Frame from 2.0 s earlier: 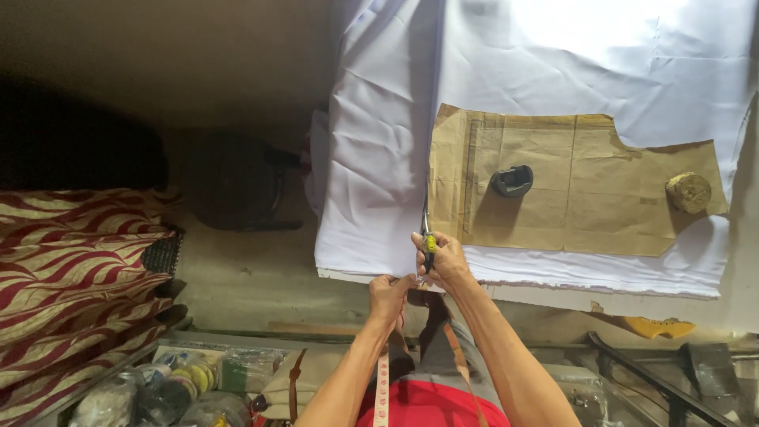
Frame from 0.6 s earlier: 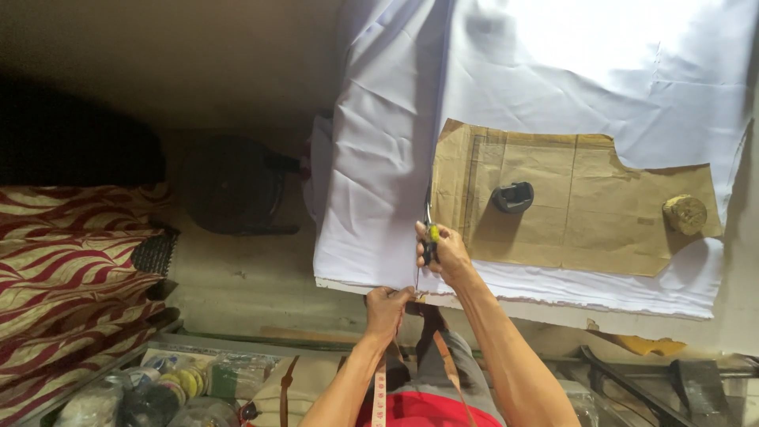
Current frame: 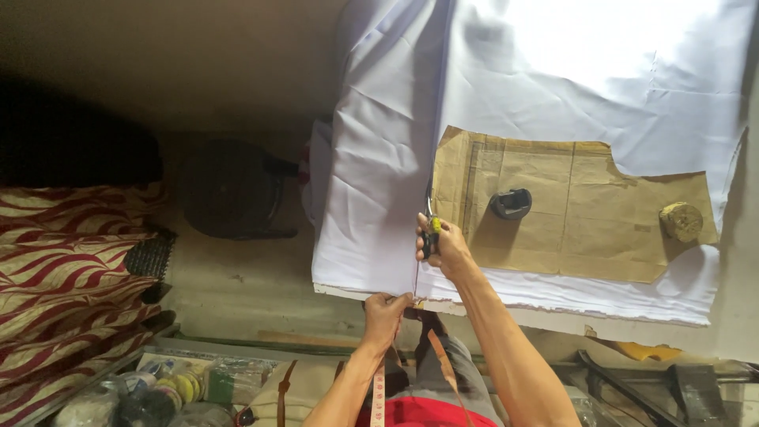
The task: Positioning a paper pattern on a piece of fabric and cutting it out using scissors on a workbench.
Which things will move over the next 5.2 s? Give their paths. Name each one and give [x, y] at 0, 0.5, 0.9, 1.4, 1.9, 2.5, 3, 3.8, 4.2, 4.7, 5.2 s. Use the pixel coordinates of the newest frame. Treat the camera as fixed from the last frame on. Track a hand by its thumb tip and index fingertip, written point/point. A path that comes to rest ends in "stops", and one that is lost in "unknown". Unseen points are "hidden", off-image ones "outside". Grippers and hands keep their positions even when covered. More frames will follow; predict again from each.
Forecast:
scissors with yellow and black handles: [431, 218] [430, 213] [430, 207] [431, 197] [432, 187] [434, 179] [432, 173] [490, 293] [505, 315] [533, 321] [488, 275]
small bunch of thin white fabric scraps: hidden hidden hidden hidden hidden hidden hidden [361, 263] [360, 236] [359, 226] [373, 199]
left hand: [409, 299]/[405, 310] [411, 292]/[397, 321] [410, 292]/[399, 317] [410, 291]/[399, 317] [411, 291]/[400, 317] [411, 292]/[405, 314] [411, 292]/[407, 309] [354, 279]/[352, 295] [382, 244]/[361, 224] [378, 243]/[365, 225] [351, 208]/[348, 207]
right hand: [416, 214]/[418, 230] [417, 211]/[420, 224] [418, 207]/[419, 214] [417, 196]/[420, 206] [417, 186]/[423, 197] [419, 177]/[426, 188] [419, 171]/[426, 184] [478, 299]/[481, 307] [494, 330]/[507, 333] [521, 338]/[530, 340] [481, 282]/[481, 291]

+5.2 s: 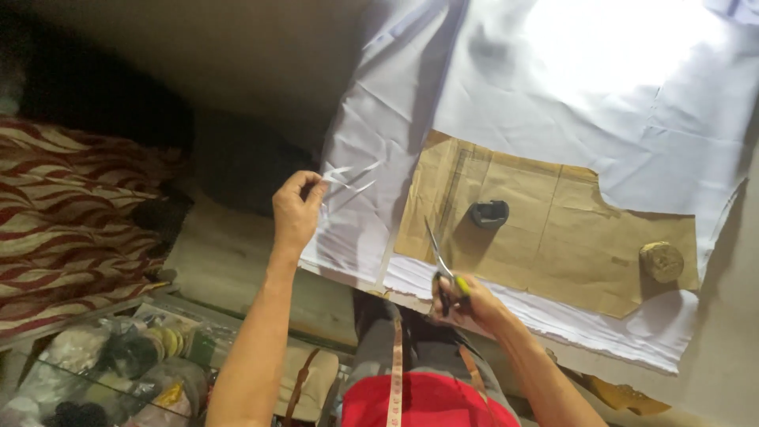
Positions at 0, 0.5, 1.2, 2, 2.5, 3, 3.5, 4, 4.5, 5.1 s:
scissors with yellow and black handles: [445, 273] [439, 250] [441, 354] outside outside [733, 423] [756, 402] [758, 391] [746, 381] [735, 380]
small bunch of thin white fabric scraps: [346, 180] [273, 128] hidden hidden hidden hidden hidden hidden hidden hidden
left hand: [325, 185]/[322, 183] [273, 114]/[270, 114] [304, 158]/[304, 147] [431, 314]/[445, 284] [570, 378]/[576, 372] [639, 392]/[633, 395] [667, 381]/[663, 383] [670, 361]/[659, 371] [688, 365]/[677, 373] [687, 368]/[683, 374]
right hand: [436, 278]/[436, 287] [429, 262]/[427, 270] [426, 361]/[429, 362] outside outside outside outside outside outside outside/[753, 393]

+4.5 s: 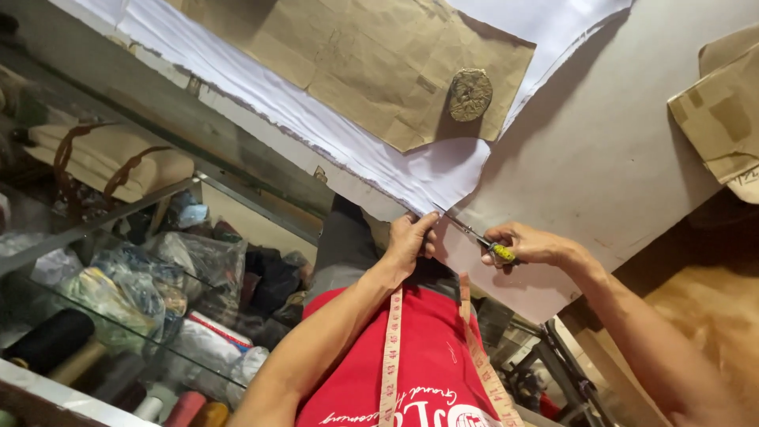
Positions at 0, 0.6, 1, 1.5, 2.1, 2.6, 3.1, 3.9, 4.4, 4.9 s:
scissors with yellow and black handles: [482, 240] [471, 236] [471, 235] [460, 230] [448, 223] [432, 215] [422, 206] [405, 197] [389, 188] [375, 178]
long white fabric strip: hidden hidden hidden hidden hidden [352, 172] [349, 169] [340, 163] [336, 158] [328, 151]
left hand: [439, 214]/[430, 221] [434, 215]/[431, 222] [433, 214]/[431, 221] [433, 216]/[431, 221] [430, 219]/[430, 222] [429, 220]/[430, 221] stops
right hand: [482, 263]/[488, 259] [475, 258]/[480, 251] [473, 260]/[481, 254] [462, 255]/[470, 249] [449, 247]/[457, 240] [431, 240]/[441, 233] [426, 227]/[430, 224] [414, 221]/[418, 216] [391, 210]/[396, 207] [372, 200]/[382, 196]

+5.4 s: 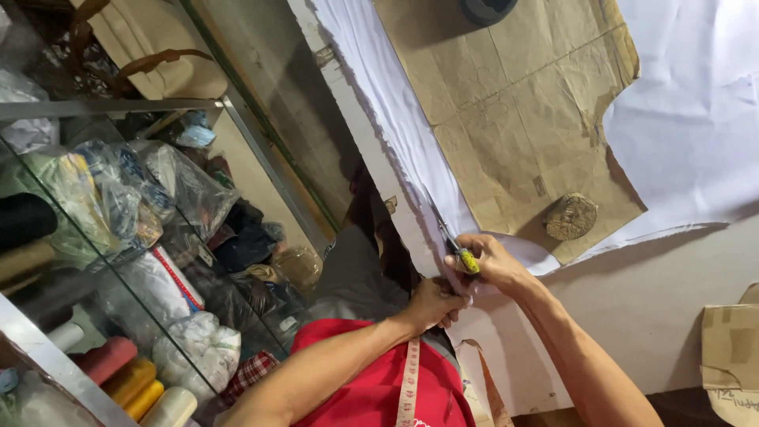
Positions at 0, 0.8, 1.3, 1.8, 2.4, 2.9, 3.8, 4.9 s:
scissors with yellow and black handles: [455, 244] [442, 227] [434, 211] [434, 201] [425, 192] [418, 182] [405, 153] [388, 127]
long white fabric strip: [403, 178] [400, 166] [397, 156] [395, 151] [391, 140] [390, 143] [395, 145] [400, 143]
right hand: [447, 265]/[455, 266] [434, 246]/[447, 247] [423, 227]/[442, 236] [420, 212]/[437, 224] [413, 208]/[435, 215] [407, 200]/[423, 208] [395, 168]/[413, 181] [377, 140]/[397, 157]

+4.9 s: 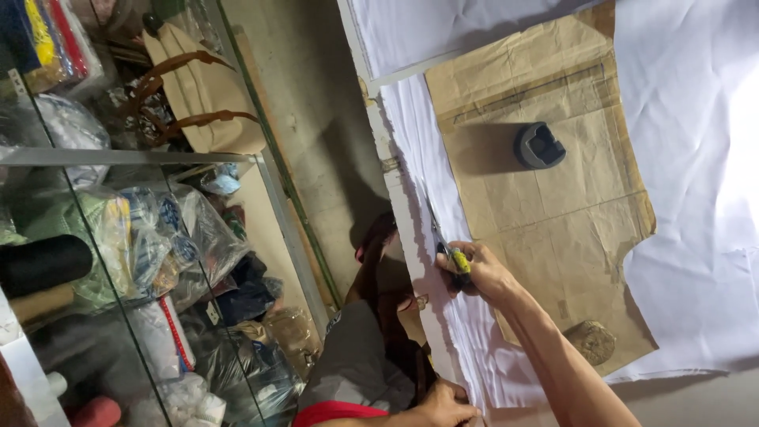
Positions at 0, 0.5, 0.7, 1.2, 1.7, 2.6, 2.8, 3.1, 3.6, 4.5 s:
scissors with yellow and black handles: [446, 246] [445, 235] [442, 229] [438, 218] [435, 216] [425, 197] [423, 195] [420, 182] [416, 174] [408, 159]
left hand: [479, 412]/[472, 413] [479, 412]/[473, 409] [479, 411]/[473, 408] [478, 409]/[472, 408] [381, 226]/[388, 217] [383, 261]/[388, 227] [357, 242]/[373, 221] [358, 241]/[371, 220] [360, 239]/[369, 218] [368, 229]/[373, 213]
right hand: [435, 256]/[449, 273] [436, 246]/[444, 262] [432, 239]/[444, 256] [428, 229]/[439, 246] [422, 228]/[438, 242] [409, 207]/[425, 223] [408, 209]/[428, 222] [405, 187]/[420, 205] [399, 182]/[415, 203] [389, 164]/[406, 180]

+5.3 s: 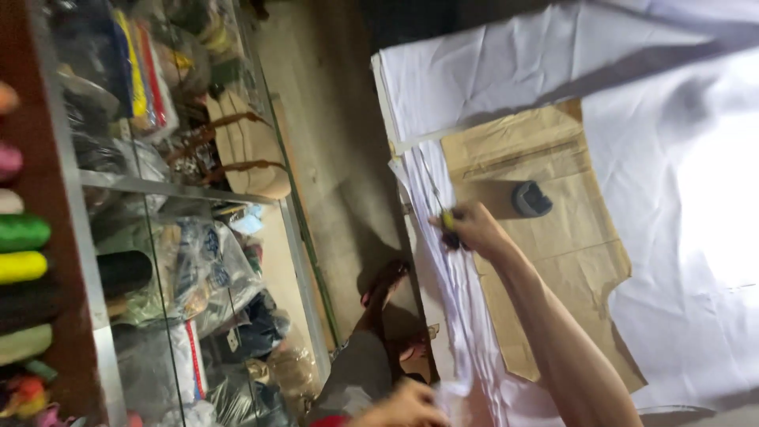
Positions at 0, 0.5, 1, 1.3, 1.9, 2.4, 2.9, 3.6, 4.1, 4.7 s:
scissors with yellow and black handles: [442, 211] [533, 375] [468, 234] [457, 198] [456, 185] [423, 184] [360, 126] [378, 95] [388, 75] [413, 60]
long white fabric strip: [448, 285] [287, 106] hidden hidden hidden hidden hidden hidden hidden hidden
left hand: [444, 410]/[445, 404] [260, 2]/[264, 5] unknown
right hand: [429, 220]/[443, 234] [511, 378]/[518, 384] [446, 234]/[447, 244] [434, 201]/[439, 209] [432, 188]/[443, 200] [403, 176]/[398, 190] [355, 107]/[351, 116] [386, 78]/[379, 78] [401, 69]/[394, 64] [429, 47]/[418, 44]

